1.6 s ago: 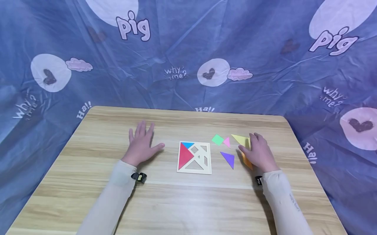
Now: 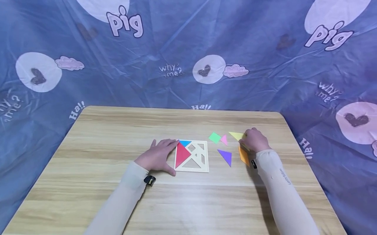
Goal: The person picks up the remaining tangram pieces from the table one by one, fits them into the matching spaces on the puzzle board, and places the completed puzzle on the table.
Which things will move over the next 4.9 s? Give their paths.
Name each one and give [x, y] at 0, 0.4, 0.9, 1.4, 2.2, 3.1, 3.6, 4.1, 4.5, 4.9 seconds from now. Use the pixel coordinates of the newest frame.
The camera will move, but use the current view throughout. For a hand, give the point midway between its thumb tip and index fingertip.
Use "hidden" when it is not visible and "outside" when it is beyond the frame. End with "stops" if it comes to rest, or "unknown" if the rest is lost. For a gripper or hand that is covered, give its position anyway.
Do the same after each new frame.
large yellow triangle piece: [238, 136] [238, 136] [238, 136] [239, 136] [238, 133] [222, 133] [217, 135] [213, 139] [212, 140] [205, 148]
right hand: [247, 141] [248, 141] [248, 141] [249, 138] [248, 132] [231, 133] [226, 134] [222, 138] [220, 140] [214, 146]

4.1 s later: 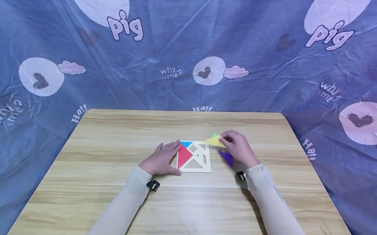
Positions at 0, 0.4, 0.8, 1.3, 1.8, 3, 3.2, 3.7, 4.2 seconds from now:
large yellow triangle piece: [215, 142] [213, 143] [207, 150] [200, 158] [198, 162] [195, 165] stops
right hand: [224, 140] [222, 142] [215, 148] [207, 157] [204, 160] [200, 163] stops

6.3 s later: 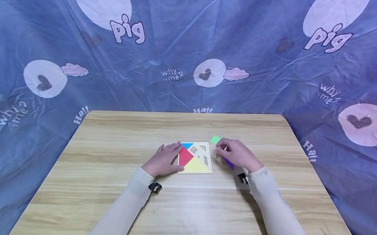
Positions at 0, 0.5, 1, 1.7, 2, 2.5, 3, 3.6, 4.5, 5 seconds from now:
orange parallelogram piece: [246, 159] [246, 159] [246, 160] [247, 159] [246, 158] [244, 156] [245, 157] [242, 156] [238, 148] [237, 145]
right hand: [220, 151] [238, 148] [249, 157] [252, 160] [252, 162] [249, 160] [248, 160] [246, 159] [243, 147] [242, 143]

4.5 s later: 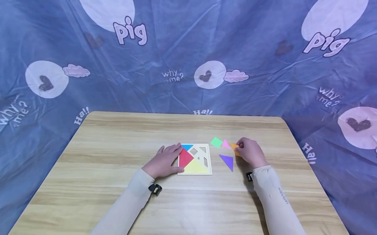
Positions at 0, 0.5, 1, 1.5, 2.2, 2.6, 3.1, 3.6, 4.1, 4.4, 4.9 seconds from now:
orange parallelogram piece: [236, 149] [235, 146] [230, 144] [221, 144] [213, 149] [213, 151] [209, 152] [206, 156] [206, 159] stops
right hand: [242, 148] [241, 144] [236, 142] [229, 144] [220, 149] [219, 149] [215, 150] [212, 154] [211, 158] [211, 159] [211, 162]

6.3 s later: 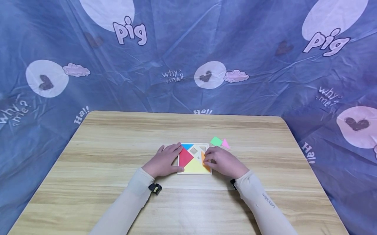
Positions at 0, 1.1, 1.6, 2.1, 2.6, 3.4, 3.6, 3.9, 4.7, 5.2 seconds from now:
green square piece: [216, 142] [216, 142] [216, 142] [216, 142] [215, 144] [215, 150] [215, 151] [217, 153] stops
right hand: [208, 166] [211, 166] [225, 149] [222, 152] [221, 156] [222, 153] [223, 155] stops

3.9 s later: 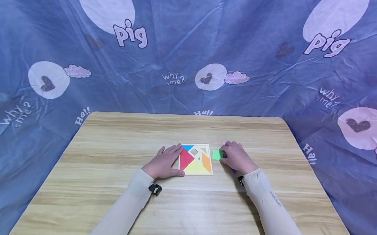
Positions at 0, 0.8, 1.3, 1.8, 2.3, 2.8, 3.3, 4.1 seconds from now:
green square piece: [217, 155] [219, 155] [219, 155] [219, 155] [219, 155] [220, 155] [217, 148] [198, 149]
right hand: [224, 158] [225, 159] [225, 159] [225, 158] [227, 156] [228, 153] [226, 148] [207, 149]

